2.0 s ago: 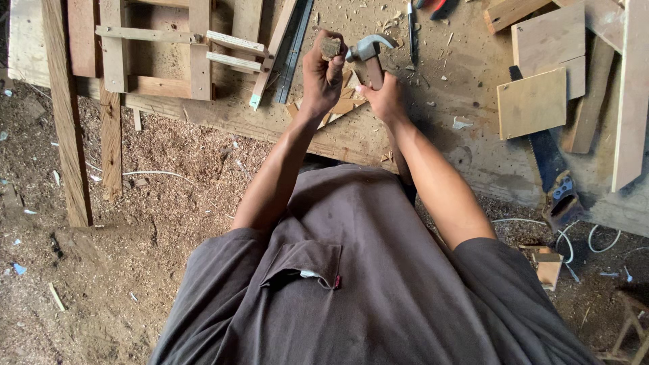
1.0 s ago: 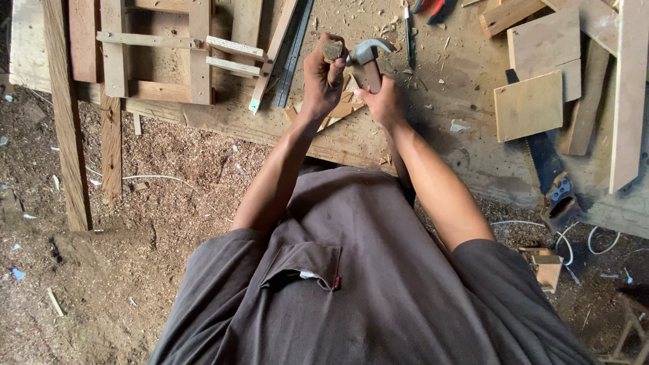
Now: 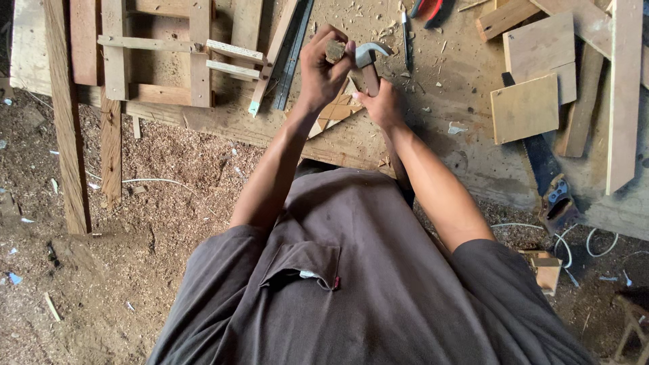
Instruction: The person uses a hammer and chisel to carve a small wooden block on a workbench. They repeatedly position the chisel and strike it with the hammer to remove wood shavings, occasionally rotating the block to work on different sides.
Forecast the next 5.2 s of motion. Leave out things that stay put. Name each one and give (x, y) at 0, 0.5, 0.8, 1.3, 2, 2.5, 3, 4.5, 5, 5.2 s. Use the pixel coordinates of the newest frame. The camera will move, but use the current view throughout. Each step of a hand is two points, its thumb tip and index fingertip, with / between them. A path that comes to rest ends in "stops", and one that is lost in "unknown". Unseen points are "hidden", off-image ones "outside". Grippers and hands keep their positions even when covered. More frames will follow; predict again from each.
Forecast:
claw hammer: (372, 81) (372, 81) (371, 77) (439, 8) (465, 10) (496, 4) (423, 6) (380, 112) stops
wooden-handled chisel: (335, 57) (340, 61) (340, 63) (340, 61) (342, 59) (344, 60) (340, 64) (317, 136) (310, 120) (314, 96)
left hand: (352, 45)/(345, 59) (361, 47)/(345, 70) (360, 47)/(350, 70) (359, 45)/(345, 71) (362, 47)/(351, 70) (364, 49)/(352, 70) (360, 54)/(347, 77) (324, 140)/(325, 143) (325, 96)/(323, 107) (345, 92)/(342, 91)
right hand: (354, 94)/(367, 94) (355, 93)/(367, 91) (365, 78)/(371, 88) (434, 31)/(429, 16) (424, 39)/(433, 23) (448, 34)/(451, 29) (410, 39)/(417, 32) (373, 111)/(384, 115) stops

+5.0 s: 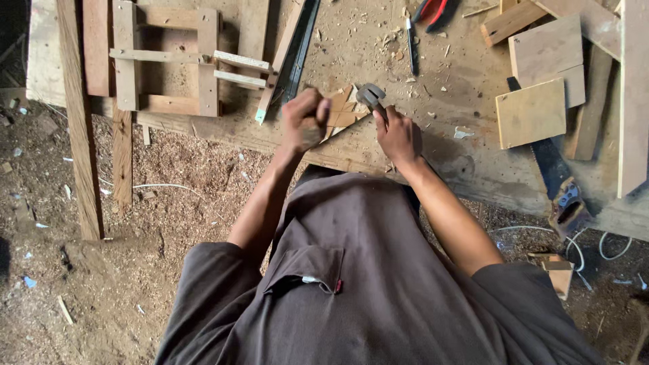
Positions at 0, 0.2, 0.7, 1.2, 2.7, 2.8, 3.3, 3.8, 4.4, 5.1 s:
claw hammer: (382, 114) (383, 111) (382, 116) (382, 112) (386, 110) (384, 110) (386, 109) (388, 107) (403, 108) (415, 114)
wooden-handled chisel: (310, 124) (315, 100) (302, 89) (303, 87) (304, 87) (303, 89) (301, 82) (298, 96) stops
left hand: (324, 100)/(323, 110) (345, 94)/(342, 94) (341, 81)/(326, 79) (342, 84)/(329, 80) (346, 88)/(337, 81) (346, 88)/(336, 77) (337, 75)/(329, 74) (344, 101)/(325, 94) (341, 80)/(323, 91) (337, 78)/(325, 87)
right hand: (375, 112)/(384, 113) (376, 112)/(383, 115) (374, 112)/(382, 116) (375, 111)/(384, 114) (378, 109)/(387, 112) (378, 109)/(386, 111) (378, 107)/(384, 108) (382, 104)/(388, 108) (396, 106)/(406, 103) (351, 127)/(354, 101)

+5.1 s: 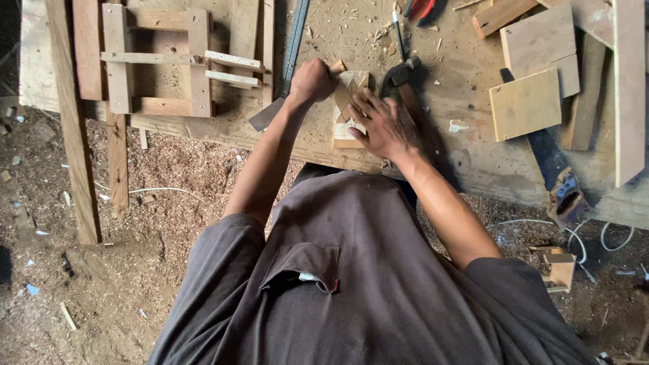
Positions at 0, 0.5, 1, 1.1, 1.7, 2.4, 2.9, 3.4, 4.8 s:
claw hammer: (414, 106) (414, 106) (414, 106) (414, 106) (414, 106) (418, 105) (421, 76) (425, 61) (421, 57)
wooden-handled chisel: (299, 94) (311, 39) (336, 44) (337, 46) (347, 55) (345, 68) (352, 64) (350, 69) (355, 72)
left hand: (337, 75)/(325, 84) (339, 25)/(327, 48) (339, 43)/(350, 42) (340, 46)/(349, 49) (356, 62)/(350, 66) (363, 53)/(348, 76) (372, 56)/(356, 76) (365, 70)/(357, 76) (367, 79)/(360, 74)
right hand: (352, 124)/(355, 97) (342, 142)/(350, 102) (342, 143)/(349, 101) (342, 143)/(350, 101) (343, 143)/(352, 102) (388, 108)/(399, 85) (422, 82)/(426, 79) (411, 67)/(420, 54) (418, 72)/(423, 57)

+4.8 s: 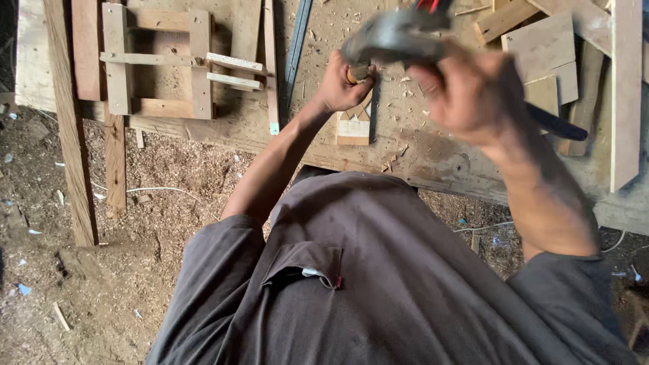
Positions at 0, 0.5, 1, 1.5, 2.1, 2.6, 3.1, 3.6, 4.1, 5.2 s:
claw hammer: (431, 57) (428, 45) (377, 75) (371, 74) (369, 75) (368, 74) (378, 62) (430, 91) (424, 79) (409, 86)
wooden-handled chisel: (356, 74) (326, 60) (309, 78) (305, 78) (313, 75) (310, 72) (326, 74) (337, 85) (341, 80) (302, 81)
left hand: (368, 81)/(361, 76) (344, 48)/(334, 71) (325, 66)/(318, 83) (318, 59)/(313, 81) (323, 55)/(327, 65) (319, 53)/(323, 64) (340, 61)/(338, 63) (355, 79)/(340, 63) (354, 75)/(351, 74) (301, 55)/(311, 72)
right hand: (422, 73)/(427, 58) (407, 52)/(424, 47) (359, 92)/(383, 63) (357, 91)/(373, 71) (356, 92)/(371, 73) (355, 92)/(371, 70) (370, 65)/(376, 68) (389, 87)/(405, 77) (383, 79)/(398, 66) (398, 87)/(403, 91)

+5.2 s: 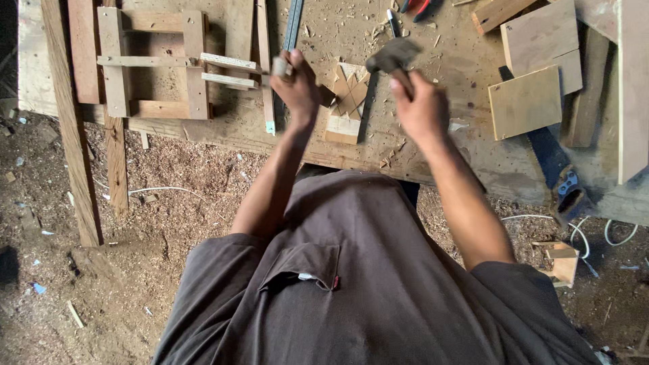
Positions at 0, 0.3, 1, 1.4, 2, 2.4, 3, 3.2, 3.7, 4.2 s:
claw hammer: (404, 81) (378, 99) (373, 91) (375, 90) (375, 89) (374, 88) (391, 76) (393, 74) (385, 74) (383, 74)
wooden-handled chisel: (297, 78) (298, 78) (303, 99) (303, 99) (302, 98) (302, 98) (309, 101) (300, 48) (284, 61) (294, 76)
small carved wooden block: (348, 102) (348, 102) (346, 105) (347, 104) (349, 103) (348, 103) (346, 80) (345, 81) (340, 83) (343, 75)
left hand: (296, 52)/(306, 69) (308, 53)/(311, 78) (334, 87)/(325, 91) (338, 92)/(325, 90) (339, 88)/(324, 90) (336, 82)/(328, 89) (352, 88)/(323, 54) (326, 35)/(312, 38) (275, 31)/(296, 53) (272, 59)/(293, 71)
right hand: (395, 82)/(401, 85) (362, 94)/(370, 70) (359, 93)/(369, 84) (358, 93)/(370, 84) (361, 91)/(374, 79) (361, 92)/(369, 82) (383, 81)/(387, 84) (381, 80)/(386, 78) (372, 80)/(378, 82) (370, 84)/(376, 89)

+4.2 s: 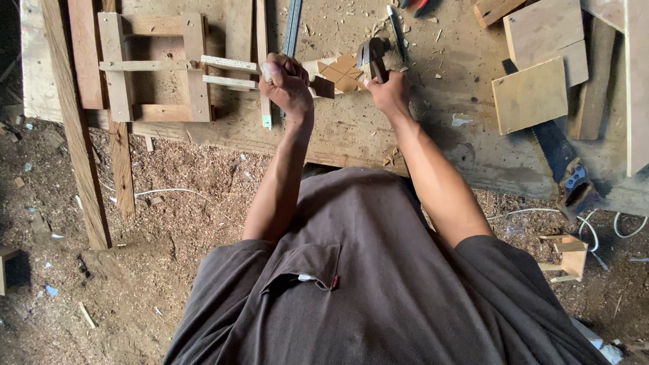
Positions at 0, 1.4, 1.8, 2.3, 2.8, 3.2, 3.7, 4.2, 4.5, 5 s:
claw hammer: (379, 72) (378, 71) (379, 68) (433, 38) (434, 67) (441, 63) (439, 61) (426, 85) (393, 49) (372, 62)
wooden-handled chisel: (289, 78) (294, 81) (315, 75) (349, 64) (358, 69) (359, 69) (361, 73) (355, 67) (323, 63) (299, 97)
small carved wooden block: (339, 75) (336, 74) (343, 72) (338, 90) (338, 90) (338, 90) (338, 90) (338, 90) (338, 90) (336, 80)
left hand: (266, 62)/(288, 73) (281, 64)/(299, 69) (318, 73)/(329, 70) (338, 77)/(353, 57) (339, 66)/(362, 46) (345, 67)/(366, 49) (352, 67)/(366, 58) (335, 57)/(365, 55) (297, 55)/(329, 65) (262, 94)/(302, 93)
right hand: (367, 83)/(373, 87) (366, 81)/(373, 87) (372, 78)/(381, 71) (428, 46)/(430, 53) (431, 81)/(437, 71) (445, 85)/(458, 82) (442, 87)/(447, 80) (414, 89)/(414, 76) (375, 58)/(388, 63) (351, 79)/(372, 67)

